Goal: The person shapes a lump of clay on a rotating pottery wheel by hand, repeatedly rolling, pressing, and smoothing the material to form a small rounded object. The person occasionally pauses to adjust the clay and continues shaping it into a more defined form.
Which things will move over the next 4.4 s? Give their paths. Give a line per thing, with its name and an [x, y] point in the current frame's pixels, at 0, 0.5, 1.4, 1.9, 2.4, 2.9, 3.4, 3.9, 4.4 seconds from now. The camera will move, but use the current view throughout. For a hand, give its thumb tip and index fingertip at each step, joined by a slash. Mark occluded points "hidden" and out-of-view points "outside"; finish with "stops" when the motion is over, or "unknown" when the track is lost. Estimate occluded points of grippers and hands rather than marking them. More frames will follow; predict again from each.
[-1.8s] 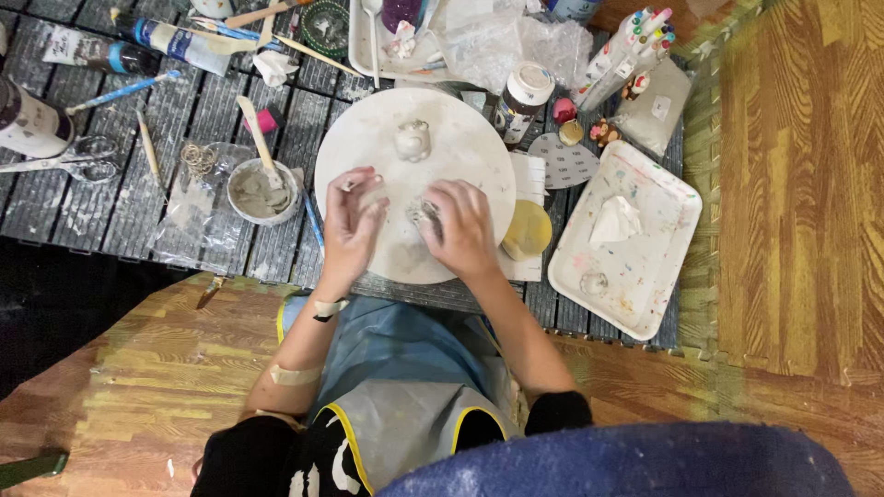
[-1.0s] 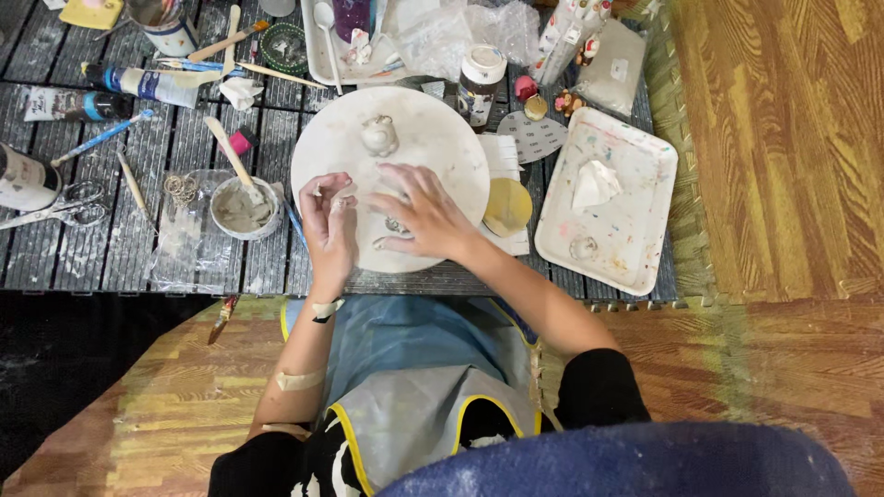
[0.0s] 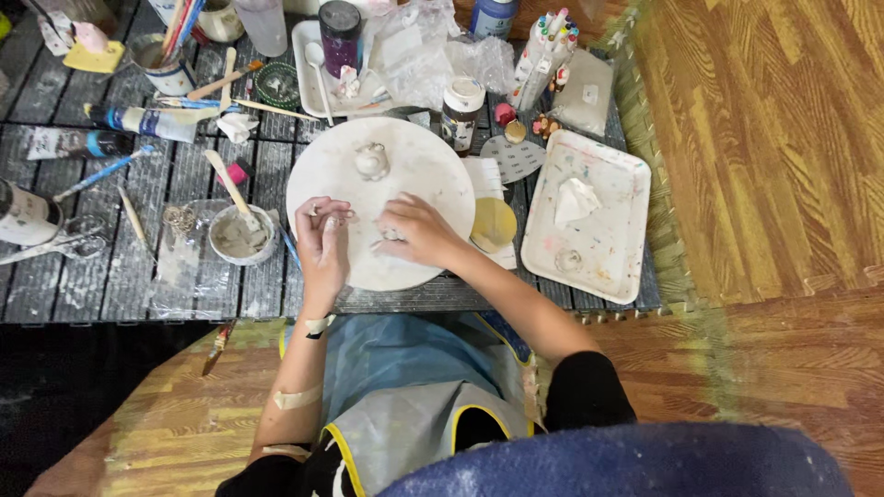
grey lump of clay: [391, 233] [437, 238] [382, 225] [347, 239] [431, 228] [421, 244] [427, 230] [409, 208] [397, 211]
left hand: [335, 219]/[327, 201] [339, 219]/[329, 201] [386, 246]/[369, 210] [369, 234]/[351, 230] [439, 274]/[424, 235] [418, 273]/[402, 254] [383, 250]/[369, 224] [392, 242]/[374, 208] [409, 236]/[381, 197]
right hand: [379, 249]/[384, 229] [424, 240]/[428, 227] [405, 256]/[402, 232] [432, 234]/[436, 228] [455, 204]/[422, 204] [444, 223]/[415, 217] [440, 234]/[438, 202] [432, 201]/[420, 173] [409, 212]/[401, 188]

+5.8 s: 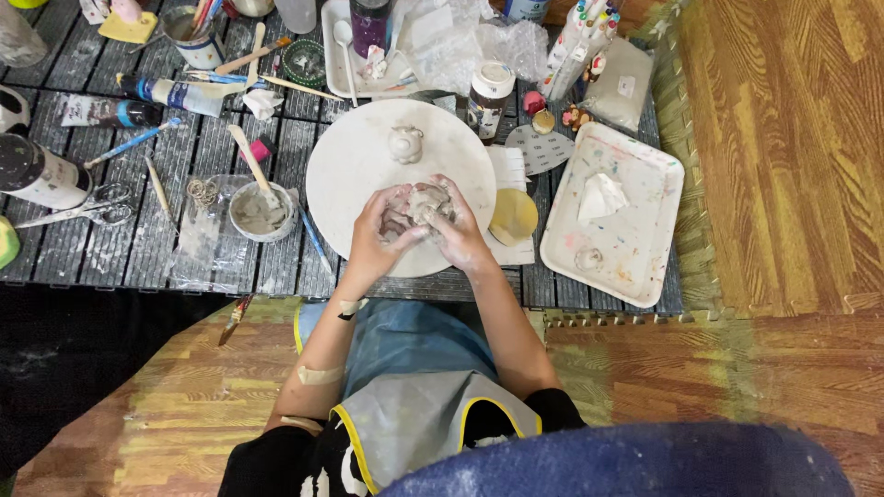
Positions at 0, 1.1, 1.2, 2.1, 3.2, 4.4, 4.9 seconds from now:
grey lump of clay: [425, 204] [430, 229] [429, 229] [419, 218] [421, 244] [409, 205] [412, 218]
left hand: [427, 232]/[408, 188] [433, 242]/[423, 208] [439, 252]/[418, 205] [362, 205]/[370, 185] [346, 190]/[363, 176] [364, 198]/[367, 183] [356, 197]/[361, 182]
right hand: [428, 213]/[432, 178] [457, 183]/[446, 201] [470, 179]/[450, 192] [406, 221]/[422, 215] [414, 255]/[428, 240] [385, 196]/[392, 193] [423, 235]/[410, 203]

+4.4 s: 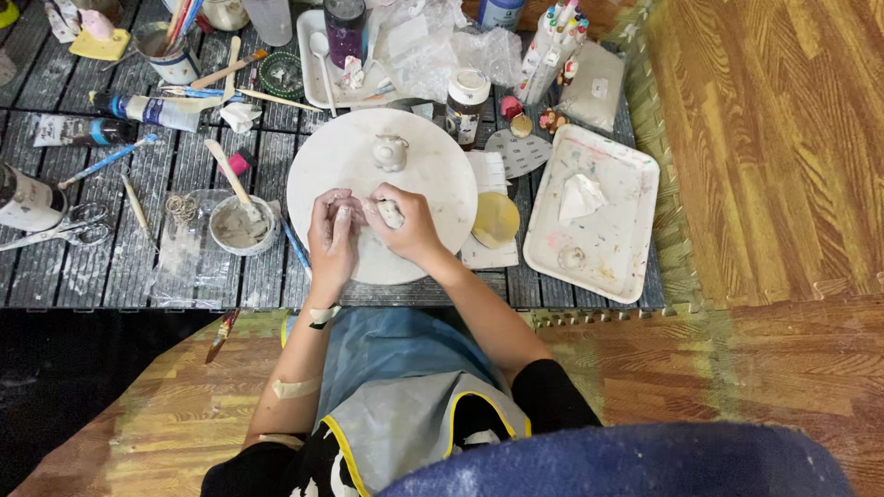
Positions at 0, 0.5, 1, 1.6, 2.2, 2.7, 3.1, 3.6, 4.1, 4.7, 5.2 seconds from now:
grey lump of clay: [391, 214] [394, 226] [381, 230] [381, 258] [379, 233] [435, 214] [434, 217] [416, 234] [430, 228] [415, 238] [394, 226]
left hand: [346, 209]/[348, 194] [338, 209]/[341, 193] [334, 208]/[340, 193] [310, 215]/[320, 191] [305, 214]/[324, 186] [304, 214]/[322, 190] [308, 215]/[326, 191] [308, 216]/[326, 190] [316, 216]/[330, 193] [315, 215]/[330, 193] [319, 210]/[330, 192]
right hand: [367, 207]/[373, 203] [406, 243]/[391, 212] [372, 230]/[373, 219] [370, 263]/[364, 247] [361, 234]/[378, 232] [412, 222]/[431, 206] [411, 209]/[423, 197] [401, 247]/[407, 218] [415, 221]/[421, 214] [406, 241]/[413, 231] [383, 226]/[381, 204]

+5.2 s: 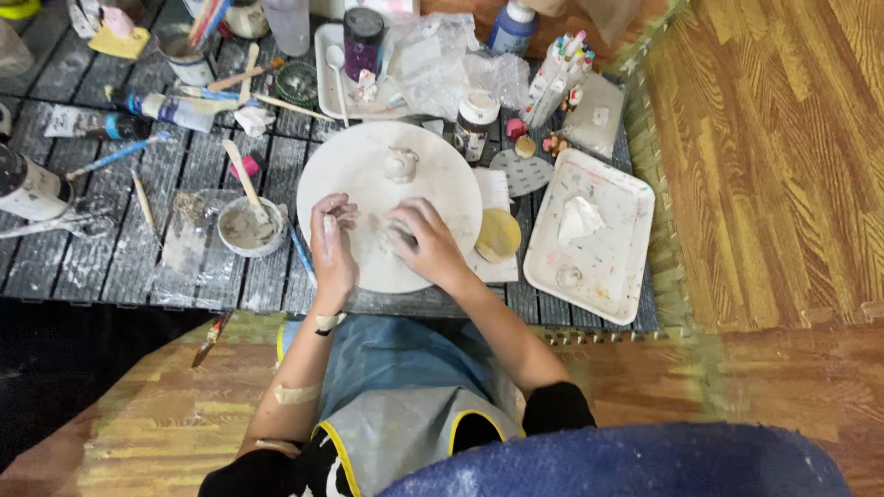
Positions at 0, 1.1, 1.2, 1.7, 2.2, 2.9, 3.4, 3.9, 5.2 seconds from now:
grey lump of clay: [402, 235] [394, 236] [395, 239] [401, 233] [402, 236] [417, 233] [417, 244] [418, 246] [406, 233]
left hand: [331, 214]/[342, 198] [331, 215]/[345, 200] [332, 217]/[346, 202] [335, 216]/[347, 201] [360, 213]/[360, 194] [427, 250]/[421, 220] [444, 258]/[443, 226] [443, 264]/[449, 237] [404, 256]/[389, 243]
right hand: [391, 234]/[392, 213] [374, 256]/[388, 211] [378, 260]/[392, 214] [386, 248]/[392, 215] [392, 268]/[401, 196] [534, 200]/[483, 159] [533, 191]/[476, 146] [533, 195]/[478, 148] [411, 222]/[414, 201]

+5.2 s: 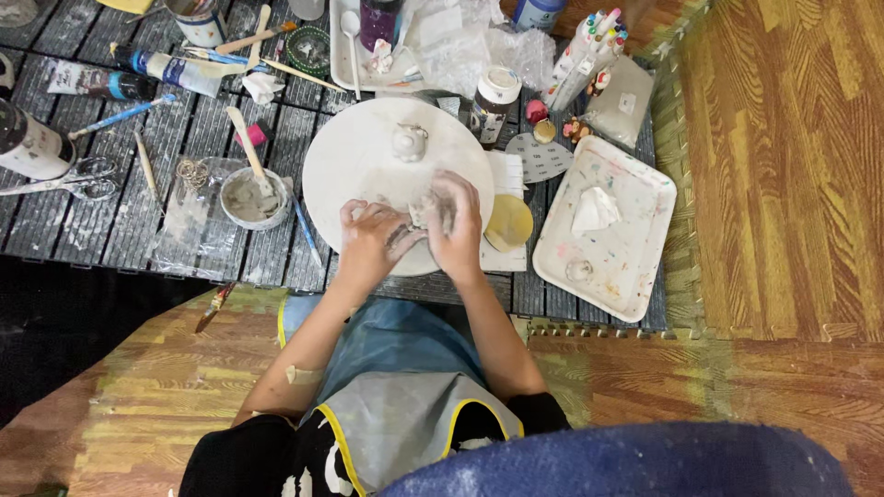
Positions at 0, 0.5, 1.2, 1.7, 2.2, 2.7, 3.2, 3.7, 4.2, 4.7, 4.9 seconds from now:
grey lump of clay: [425, 214] [437, 210] [439, 207] [438, 207] [437, 216] [431, 217] [419, 231] [391, 218] [397, 225] [422, 222] [410, 221]
left hand: [422, 238]/[408, 223] [385, 226]/[376, 194] [394, 223]/[385, 189] [393, 224]/[385, 191] [392, 219]/[386, 184] [391, 221]/[388, 190] [357, 206]/[345, 179] [356, 224]/[351, 196] [407, 245]/[386, 206] [433, 224]/[422, 209] [434, 240]/[408, 182]
right hand: [432, 203]/[437, 182] [429, 230]/[438, 182] [433, 221]/[437, 178] [432, 223]/[439, 176] [420, 212]/[434, 201] [417, 216]/[420, 207] [410, 250]/[416, 233] [368, 216]/[385, 211] [450, 190]/[445, 160] [490, 162]/[491, 147] [468, 160]/[474, 150]

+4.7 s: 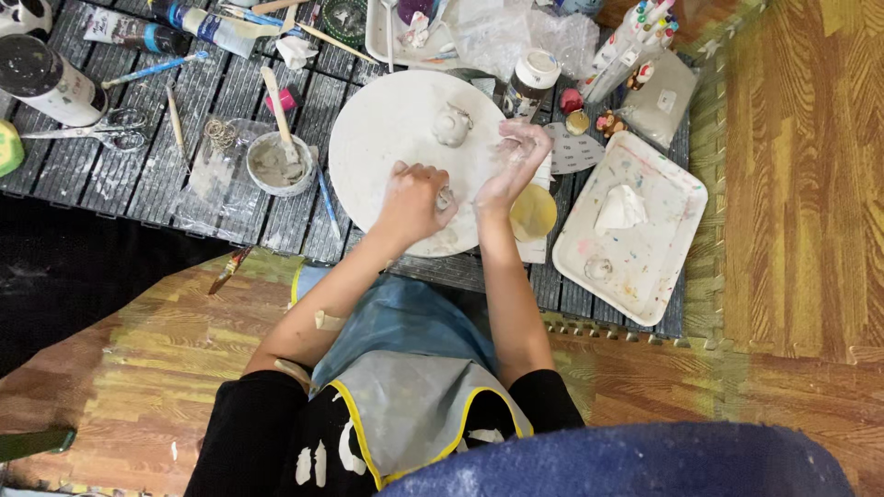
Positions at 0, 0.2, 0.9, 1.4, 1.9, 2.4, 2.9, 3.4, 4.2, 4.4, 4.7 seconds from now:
grey lump of clay: [442, 200] [432, 198] [420, 199] [427, 205] [428, 202] [429, 203] [427, 208] [425, 200] [431, 199] [432, 201] [437, 204]
left hand: [453, 203]/[444, 187] [455, 220]/[433, 158] [418, 211]/[408, 181] [408, 208]/[408, 188] [417, 214]/[416, 179] [414, 197]/[418, 179] [406, 200]/[412, 185] [416, 204]/[412, 159] [408, 204]/[389, 162] [416, 212]/[411, 179] [439, 216]/[435, 175]
right hand: [519, 143]/[522, 127] [497, 139]/[504, 129] [442, 197]/[442, 181] [447, 204]/[439, 179] [436, 197]/[433, 178] [450, 186]/[435, 174] [452, 189]/[450, 188] [446, 194]/[448, 187] [465, 176]/[464, 154] [476, 172]/[479, 158] [473, 182]/[490, 155]

